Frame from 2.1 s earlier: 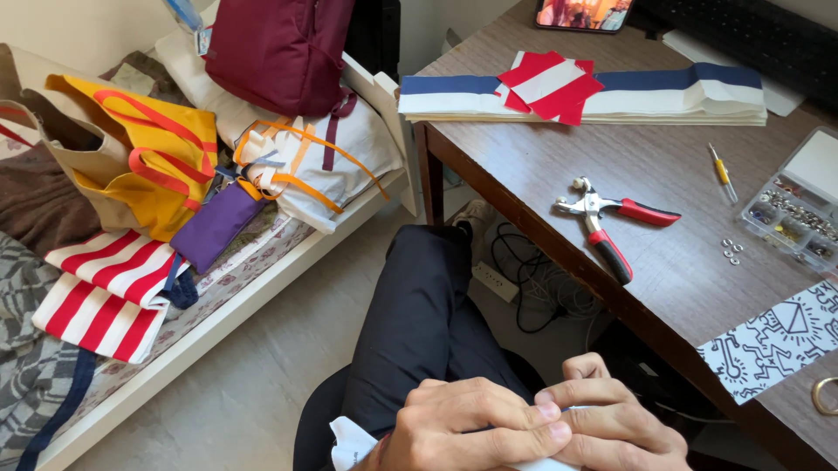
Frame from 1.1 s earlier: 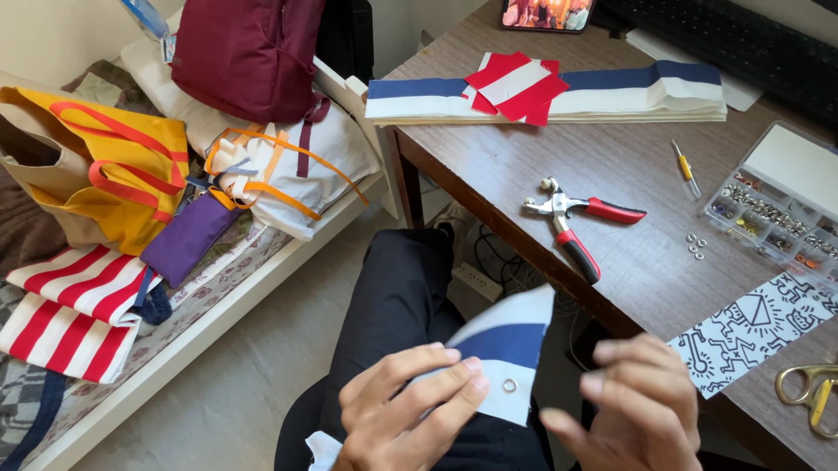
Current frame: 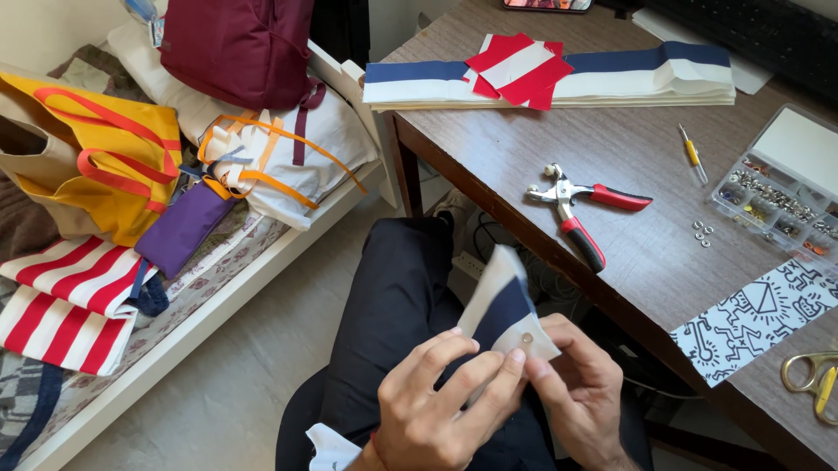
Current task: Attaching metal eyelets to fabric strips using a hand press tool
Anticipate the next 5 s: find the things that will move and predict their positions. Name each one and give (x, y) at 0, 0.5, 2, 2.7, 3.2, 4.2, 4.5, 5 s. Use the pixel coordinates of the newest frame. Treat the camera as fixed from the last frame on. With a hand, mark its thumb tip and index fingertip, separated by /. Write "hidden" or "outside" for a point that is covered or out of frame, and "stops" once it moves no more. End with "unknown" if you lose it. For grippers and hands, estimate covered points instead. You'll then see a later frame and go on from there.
white fabric strip with navy stripe: (504, 314) (488, 381) (504, 307) (499, 319) (500, 317) (482, 344) (495, 387) (469, 405)
left hand: (524, 371)/(522, 356) (499, 375)/(490, 328) (476, 364)/(473, 355) (467, 354)/(468, 360) (469, 356)/(470, 362) (471, 374)/(473, 366) (464, 365)/(470, 366) (461, 357)/(480, 369)
right hand: (530, 359)/(523, 353) (523, 350)/(507, 353) (478, 372)/(479, 369) (476, 360)/(485, 368) (480, 373)/(489, 374) (498, 384)/(530, 362) (507, 381)/(533, 345) (516, 386)/(520, 354)

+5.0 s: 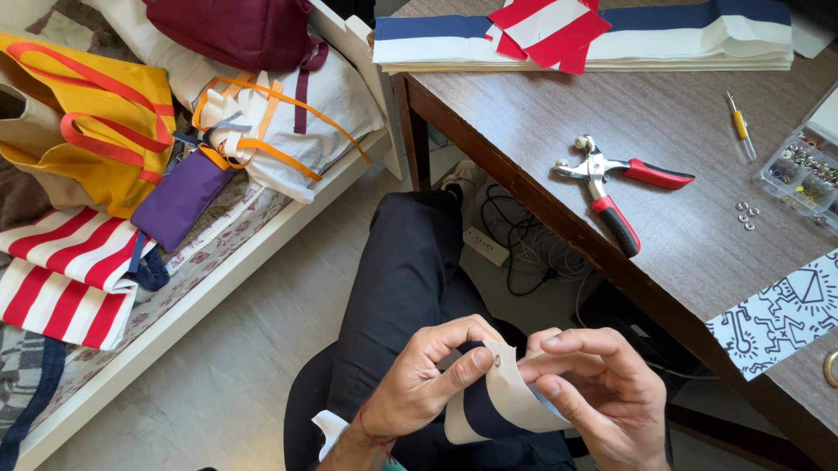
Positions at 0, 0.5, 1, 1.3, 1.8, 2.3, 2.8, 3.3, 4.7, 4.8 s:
white fabric strip with navy stripe: (495, 403) (522, 397) (536, 322) (499, 323) (425, 282) (421, 271) (459, 284) (468, 277) (498, 343) (514, 333)
red-handled eyelet pliers: (614, 182) (614, 182) (614, 182) (614, 182) (614, 182) (583, 245) (515, 370) (512, 364) (554, 390) (550, 392)
left hand: (489, 354)/(507, 364) (512, 358)/(520, 348) (502, 463)/(545, 425) (440, 317)/(495, 302) (413, 303)/(418, 291) (414, 296)/(413, 271) (460, 315)/(449, 291) (474, 303)/(463, 297) (524, 399)/(496, 372) (539, 429)/(503, 360)
right hand: (545, 383)/(551, 348) (533, 379)/(521, 372) (540, 378)/(532, 378) (499, 377)/(503, 395) (575, 224)/(641, 147) (573, 267)/(596, 201) (490, 383)/(498, 347) (486, 381)/(496, 335) (544, 363)/(549, 358) (549, 361)/(552, 360)

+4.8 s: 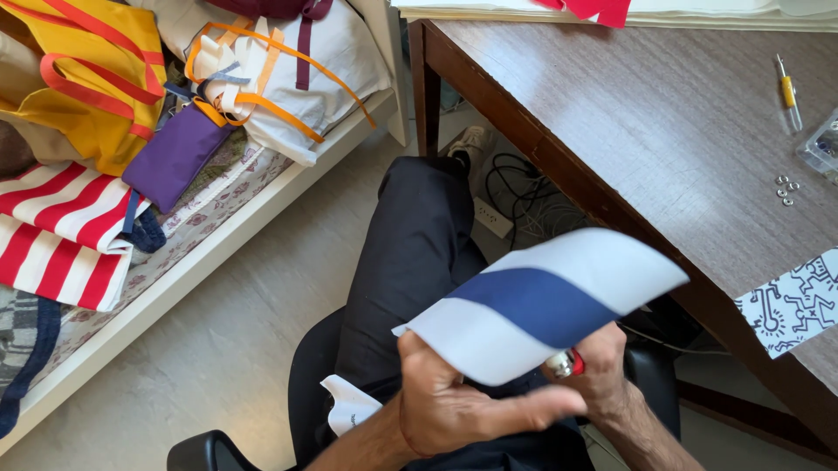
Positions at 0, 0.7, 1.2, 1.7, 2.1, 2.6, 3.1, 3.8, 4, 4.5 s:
white fabric strip with navy stripe: (537, 304) (527, 281) (524, 277) (502, 276) (491, 272) (494, 268) (493, 260) (452, 237) (447, 234) (473, 232)
red-handled eyelet pliers: (567, 364) (577, 343) (564, 327) (544, 314) (534, 306) (524, 329) (522, 338) (534, 321) (531, 317) (550, 308)
left hand: (575, 403)/(538, 331) (593, 327)/(550, 299) (623, 365)/(602, 337) (626, 316)/(523, 331) (583, 281)/(528, 326) (499, 267)/(562, 271) (484, 252)/(552, 253) (443, 239)/(501, 225) (446, 238)/(498, 234) (479, 248)/(479, 241)
right hand: (566, 332)/(567, 331) (592, 325)/(569, 314) (598, 306)/(603, 315) (542, 286)/(567, 287) (506, 290)/(545, 278) (488, 329)/(495, 324) (483, 346)/(485, 338) (546, 322)/(511, 288) (521, 331)/(516, 313) (538, 324)/(506, 289)

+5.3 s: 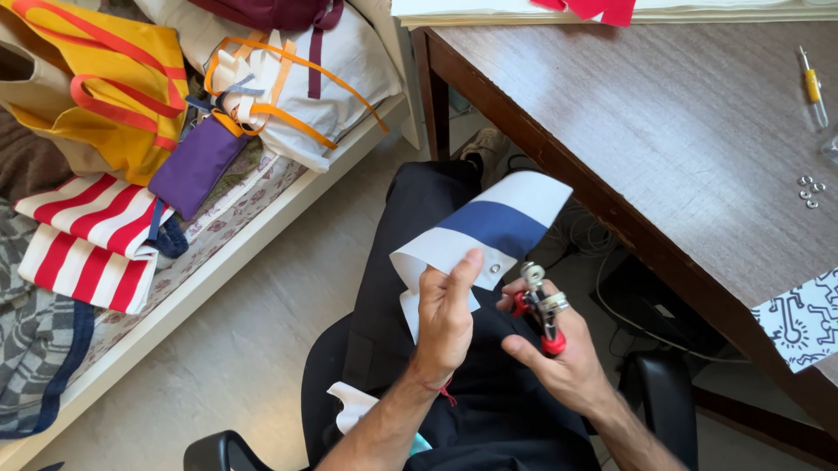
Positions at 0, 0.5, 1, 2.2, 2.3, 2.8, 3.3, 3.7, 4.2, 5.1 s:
white fabric strip with navy stripe: (487, 232) (507, 257) (515, 264) (541, 309) (542, 303) (525, 286) (518, 278) (517, 275) (515, 266) (520, 254)
red-handled eyelet pliers: (542, 314) (537, 323) (539, 328) (564, 360) (557, 351) (561, 334) (581, 320) (572, 309) (563, 297) (539, 316)
left hand: (472, 250)/(477, 288) (485, 270)/(498, 296) (499, 278)/(507, 307) (604, 387)/(597, 339) (590, 361)/(578, 325) (587, 332)/(576, 324) (566, 390)/(597, 305) (589, 353)/(577, 336) (584, 310)/(584, 297) (487, 258)/(517, 297)
right hand: (505, 338)/(507, 293) (491, 341)/(515, 284) (494, 339)/(522, 278) (547, 331)/(563, 347) (547, 330)/(562, 351) (550, 322)/(561, 355) (500, 343)/(536, 305) (548, 321)/(550, 330) (520, 299)/(538, 289) (511, 324)/(515, 337)

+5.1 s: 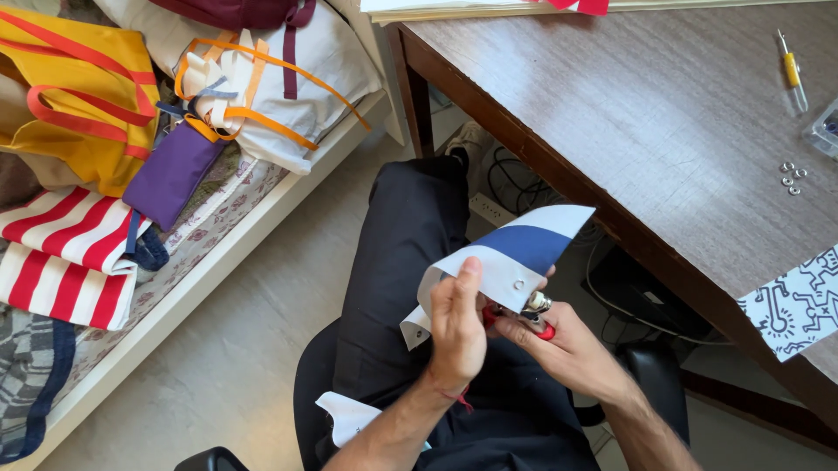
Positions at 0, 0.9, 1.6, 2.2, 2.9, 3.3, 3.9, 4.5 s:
white fabric strip with navy stripe: (504, 255) (401, 276) (383, 300) (325, 332) (340, 383) (315, 421) (309, 450) (322, 370)
red-handled eyelet pliers: (526, 317) (672, 192) (639, 121) (645, 134) stops
left hand: (471, 260)/(503, 299) (465, 294)/(460, 273) (439, 286)/(458, 275) (447, 302)/(484, 296) (442, 374)/(439, 361) (428, 388)/(439, 377) (425, 389)/(449, 374) (463, 360)/(462, 346)
right hand: (499, 324)/(504, 337) (659, 198)/(653, 167) (609, 130)/(650, 112) (479, 315)/(462, 303) (470, 383)/(476, 365) (467, 382)/(472, 380) (467, 401)/(469, 381) (506, 335)/(501, 333)

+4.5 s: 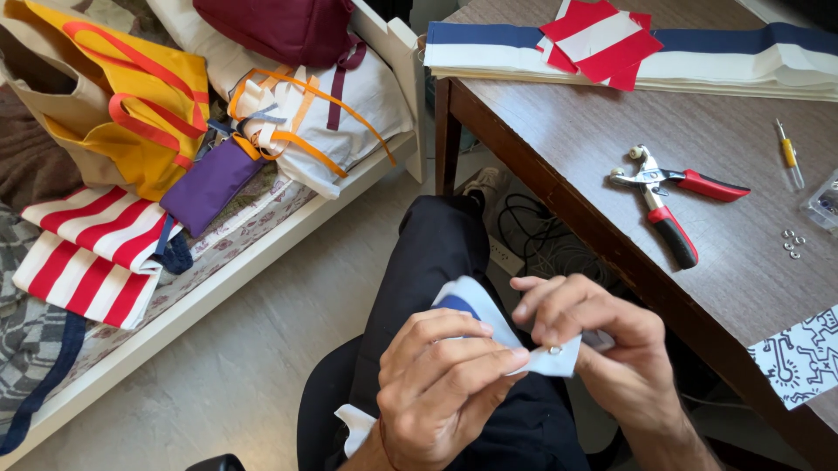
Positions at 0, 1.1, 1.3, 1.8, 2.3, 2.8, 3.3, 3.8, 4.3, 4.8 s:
white fabric strip with navy stripe: (491, 321) (595, 355) (572, 340) (543, 320) (473, 332) (449, 327) stops
red-handled eyelet pliers: (666, 191) (666, 191) (666, 191) (666, 191) (666, 191) (666, 191) (666, 191) (647, 209) (533, 413) (528, 422)
left hand: (522, 365)/(520, 353) (529, 341)/(515, 320) (504, 320)/(495, 312) (451, 305)/(473, 274) (428, 373)/(418, 334) (424, 330)/(406, 340) (409, 313)/(385, 285) (522, 362)/(515, 331) (504, 365)/(538, 387) (502, 370)/(535, 396)
right hand: (557, 349)/(550, 348) (561, 352)/(575, 307) (574, 334)/(592, 307) (547, 342)/(548, 350) (566, 388)/(563, 369) (832, 263)/(835, 248) (741, 228)/(742, 188) (677, 204)/(668, 189) (527, 392)/(520, 381) (719, 303)/(720, 270)

